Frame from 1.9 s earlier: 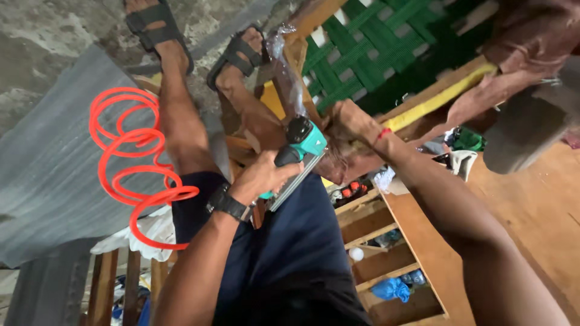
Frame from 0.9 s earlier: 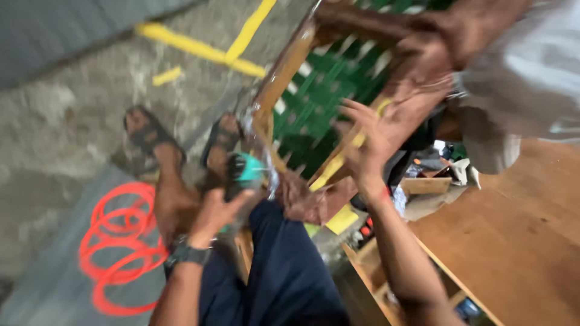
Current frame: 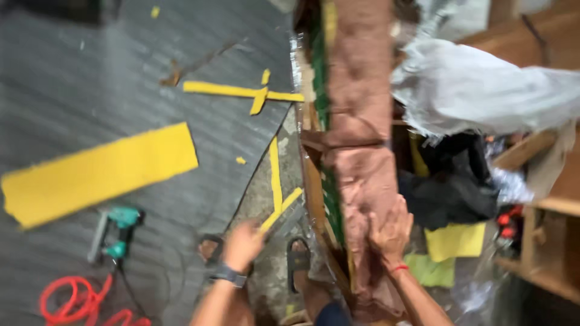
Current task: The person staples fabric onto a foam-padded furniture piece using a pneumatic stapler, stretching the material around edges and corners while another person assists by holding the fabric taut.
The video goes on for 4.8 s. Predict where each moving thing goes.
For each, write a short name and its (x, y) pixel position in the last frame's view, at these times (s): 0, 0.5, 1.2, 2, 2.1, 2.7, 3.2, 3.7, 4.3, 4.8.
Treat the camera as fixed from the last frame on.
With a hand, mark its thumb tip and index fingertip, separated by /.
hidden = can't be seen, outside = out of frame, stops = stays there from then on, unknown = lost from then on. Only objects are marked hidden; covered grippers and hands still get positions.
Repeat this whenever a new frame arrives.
brown upholstered furniture frame with green webbing: (353, 140) (300, 154) (319, 146) (358, 164) (364, 159) (369, 159) (350, 150) (339, 156) (340, 130) (357, 110)
clear plastic wrap: (299, 127) (324, 138) (308, 164) (330, 158) (332, 153) (330, 147) (313, 152) (323, 153) (322, 131) (326, 130)
left hand: (259, 230)/(253, 221) (340, 183)/(346, 171) (348, 175)/(356, 175) (371, 294)/(379, 293) (366, 297)/(375, 301) (359, 325)/outside (351, 199)/(363, 198) outside outside outside
right hand: (371, 211)/(397, 195) (362, 240)/(366, 233) (370, 298)/(377, 293) outside outside outside (389, 272)/(403, 270) (341, 198)/(357, 193) (356, 101)/(367, 95) (349, 12)/outside

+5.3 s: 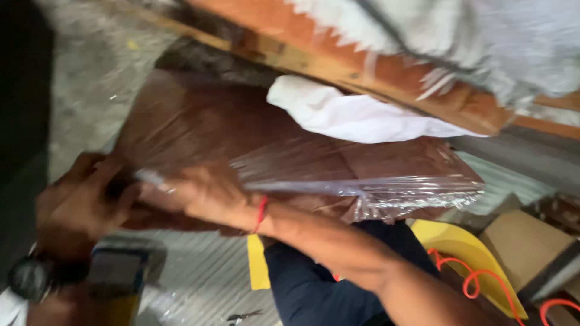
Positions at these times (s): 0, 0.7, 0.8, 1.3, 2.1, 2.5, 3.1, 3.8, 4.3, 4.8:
brown upholstered furniture frame with green webbing: (326, 163) (326, 169) (321, 173) (324, 169) (330, 160) (320, 165) (321, 161) (366, 164) (323, 162) (307, 164)
clear plastic wrap: (326, 186) (309, 188) (304, 195) (296, 197) (310, 216) (297, 181) (308, 177) (321, 209) (304, 181) (312, 171)
left hand: (140, 192)/(130, 168) (138, 201)/(119, 168) (128, 207)/(117, 181) (132, 252)/(132, 237) (322, 233)/(323, 229) (301, 185)/(297, 178) (300, 187)/(294, 182) (321, 245)/(327, 239) (289, 216)/(301, 214) (313, 189)/(306, 179)
right hand: (176, 194)/(151, 188) (145, 191)/(142, 188) (150, 214)/(142, 206) (304, 205)/(286, 196) (384, 263)/(369, 259) (358, 190)/(355, 172) (368, 190)/(366, 171) (367, 211)/(355, 199) (346, 226)/(327, 213) (319, 221)/(304, 229)

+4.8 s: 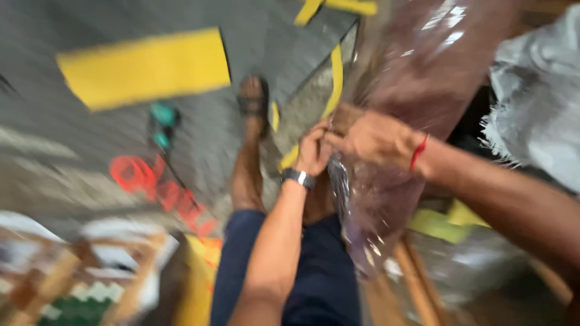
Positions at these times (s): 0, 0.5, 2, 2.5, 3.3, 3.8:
teal pneumatic stapler: (163, 125) (163, 125) hidden hidden hidden (229, 146)
orange coiled air hose: (163, 190) (163, 190) (163, 190) (163, 190) (189, 181) (209, 174)
brown upholstered furniture frame with green webbing: (408, 109) (389, 90) (395, 92) (407, 93) (420, 115) (404, 110)
clear plastic wrap: (390, 118) (402, 126) (413, 105) (438, 124) (425, 134) (419, 120)
left hand: (323, 127)/(332, 115) (355, 145)/(346, 124) (363, 145)/(363, 146) (391, 146)/(393, 146) (266, 136)/(261, 130) (329, 165)/(328, 162)
right hand: (343, 144)/(322, 126) (371, 140)/(365, 138) (381, 140)/(383, 131) (395, 146)/(384, 140) (413, 148)/(405, 138) (389, 147)/(380, 137)

